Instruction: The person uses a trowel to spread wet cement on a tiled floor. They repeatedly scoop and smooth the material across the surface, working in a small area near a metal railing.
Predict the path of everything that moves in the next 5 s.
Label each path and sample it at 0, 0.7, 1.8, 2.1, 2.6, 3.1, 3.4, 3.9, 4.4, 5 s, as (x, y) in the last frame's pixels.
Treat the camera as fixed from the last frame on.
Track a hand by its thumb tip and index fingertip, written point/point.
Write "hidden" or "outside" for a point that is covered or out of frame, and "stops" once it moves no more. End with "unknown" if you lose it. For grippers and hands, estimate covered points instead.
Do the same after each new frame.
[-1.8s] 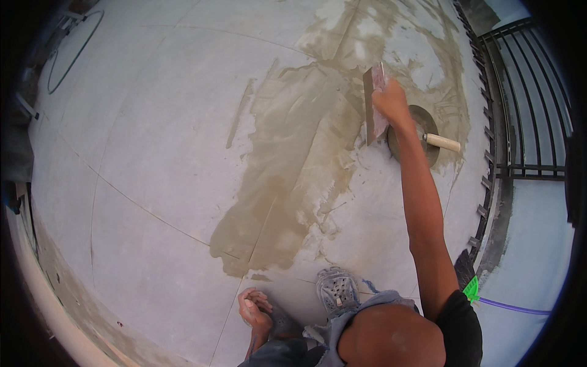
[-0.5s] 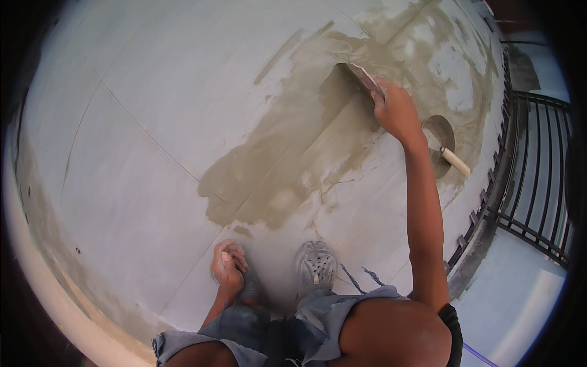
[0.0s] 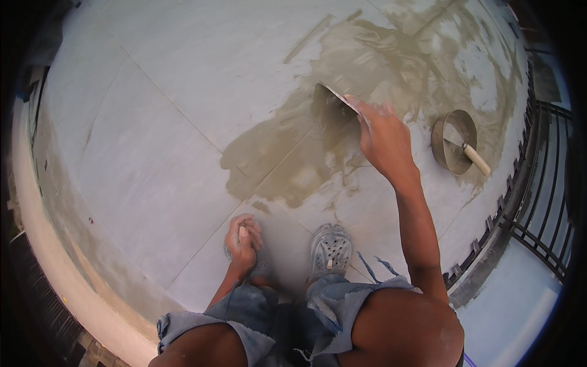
flat red cement scraper: (341, 102) (320, 123) (320, 200) (333, 240) (371, 233) (410, 257) (399, 263) (350, 204) (315, 191) (317, 187)
left hand: (239, 227)/(250, 216) (249, 282)/(255, 279) (234, 242)/(236, 237) (233, 242)/(236, 236) (227, 233)/(228, 227) (298, 273)/(318, 256) (304, 269)/(324, 251) (261, 270)/(271, 247) (224, 227)/(222, 211) (223, 226)/(222, 210)
right hand: (363, 120)/(350, 102) (340, 140)/(324, 117) (332, 234)/(321, 201) (339, 263)/(343, 245) (371, 256)/(379, 242) (404, 277)/(410, 268) (398, 284)/(403, 276) (357, 220)/(342, 204) (317, 211)/(309, 194) (327, 215)/(311, 204)

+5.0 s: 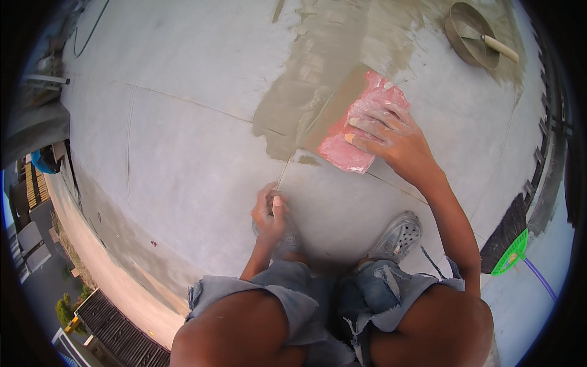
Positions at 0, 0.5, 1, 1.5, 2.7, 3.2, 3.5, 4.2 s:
flat red cement scraper: (354, 119) (349, 117) (280, 80) (301, 90) (384, 156) stops
right hand: (376, 146)/(355, 139) (366, 141)/(346, 136) (290, 92)/(294, 98) (312, 102)/(309, 107) (400, 178)/(381, 166) stops

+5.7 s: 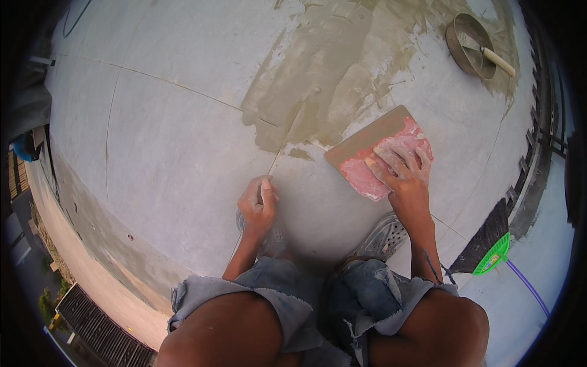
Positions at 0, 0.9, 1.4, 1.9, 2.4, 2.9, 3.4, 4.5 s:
flat red cement scraper: hidden (381, 151) (377, 147) (390, 79) (370, 93) (392, 48) (393, 35) outside

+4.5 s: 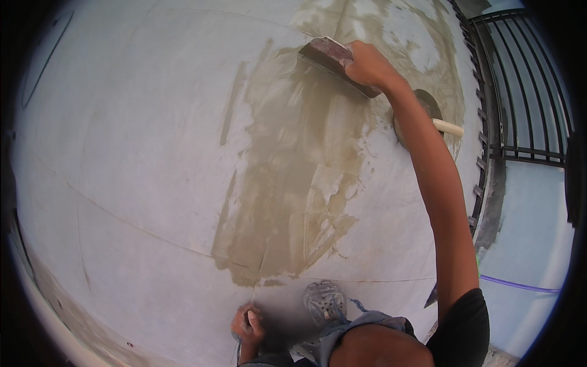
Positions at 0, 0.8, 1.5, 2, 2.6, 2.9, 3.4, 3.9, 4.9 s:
flat red cement scraper: (338, 65) (311, 82) (299, 158) (293, 183) (283, 230) (287, 226) (314, 207) (318, 207) (267, 246)
right hand: (348, 58)/(350, 50) (332, 90)/(323, 81) (324, 174)/(307, 158) (318, 193)/(302, 180) (319, 238)/(291, 221) (319, 239)/(294, 222) (341, 222)/(323, 205) (339, 218)/(326, 204) (282, 265)/(279, 253)

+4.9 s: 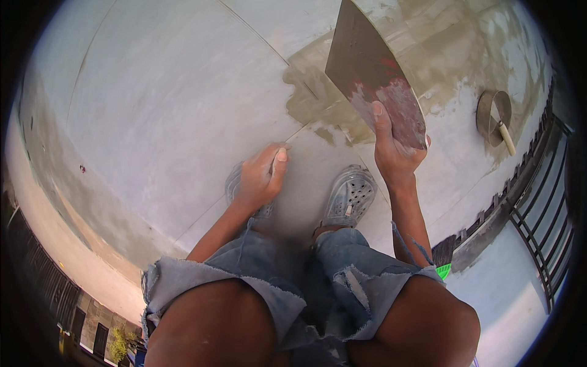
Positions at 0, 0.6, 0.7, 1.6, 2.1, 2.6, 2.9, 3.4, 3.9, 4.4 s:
flat red cement scraper: (374, 78) (366, 93) (365, 94) (370, 98) (356, 96) (356, 95) (362, 93) (401, 146) (410, 123) (380, 123)
right hand: (373, 108)/(380, 93) (368, 122)/(375, 109) (368, 122)/(375, 110) (364, 125)/(371, 114) (360, 125)/(367, 113) (358, 126)/(365, 115) (362, 123)/(370, 116) (416, 155)/(416, 149) (431, 133)/(428, 127) (399, 133)/(399, 127)

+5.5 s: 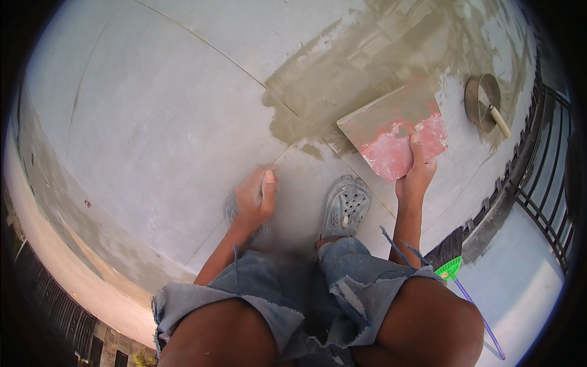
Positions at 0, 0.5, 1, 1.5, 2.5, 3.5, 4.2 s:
flat red cement scraper: (394, 128) (357, 63) (327, 62) (377, 101) (389, 79) (355, 96) (395, 166)
right hand: (414, 137)/(412, 130) (351, 94)/(357, 77) (335, 98)/(340, 82) (397, 100)/(390, 98) (403, 82)/(399, 81) (356, 135)/(362, 119) (386, 189)/(393, 178)

